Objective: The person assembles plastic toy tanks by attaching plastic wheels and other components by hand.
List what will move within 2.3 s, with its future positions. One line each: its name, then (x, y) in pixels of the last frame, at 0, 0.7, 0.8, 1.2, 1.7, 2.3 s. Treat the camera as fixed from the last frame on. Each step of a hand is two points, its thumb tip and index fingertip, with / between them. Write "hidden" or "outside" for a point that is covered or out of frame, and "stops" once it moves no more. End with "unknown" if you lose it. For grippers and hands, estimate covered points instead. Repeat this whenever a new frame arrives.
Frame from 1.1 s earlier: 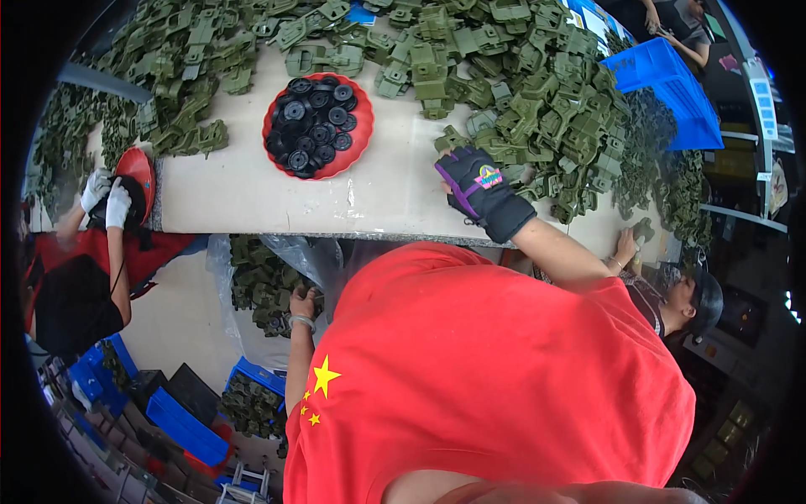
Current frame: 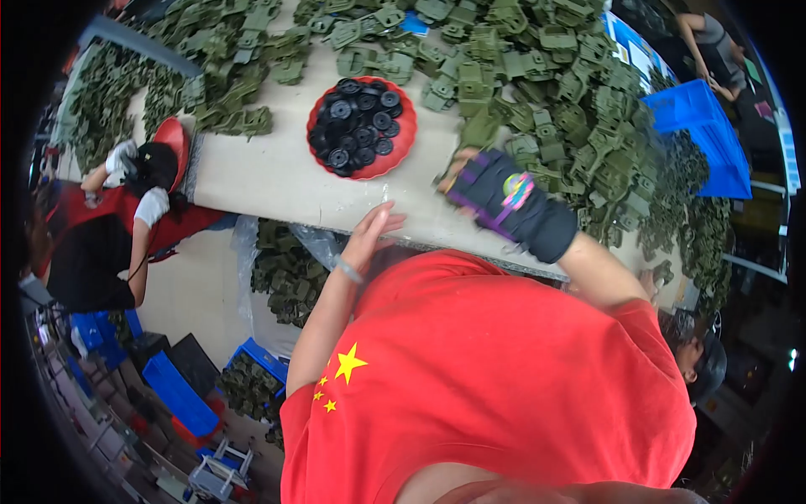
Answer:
green plastic toy vehicle body: (466, 150) (426, 213) (426, 211) (423, 208) (398, 209) (420, 221)
black plastic wheel: hidden hidden hidden (402, 134) (428, 162) (457, 194)
left hand: (385, 215)/(390, 207) (414, 218)/(390, 196) (431, 220)/(398, 188) (425, 224)/(398, 192) (396, 219)/(386, 204) (407, 228)/(416, 211)
right hand: (466, 211)/(444, 184) (325, 149)/(315, 141) (329, 145)/(323, 139) (406, 135)/(406, 126) (447, 194)/(440, 183) (461, 207)/(454, 185)

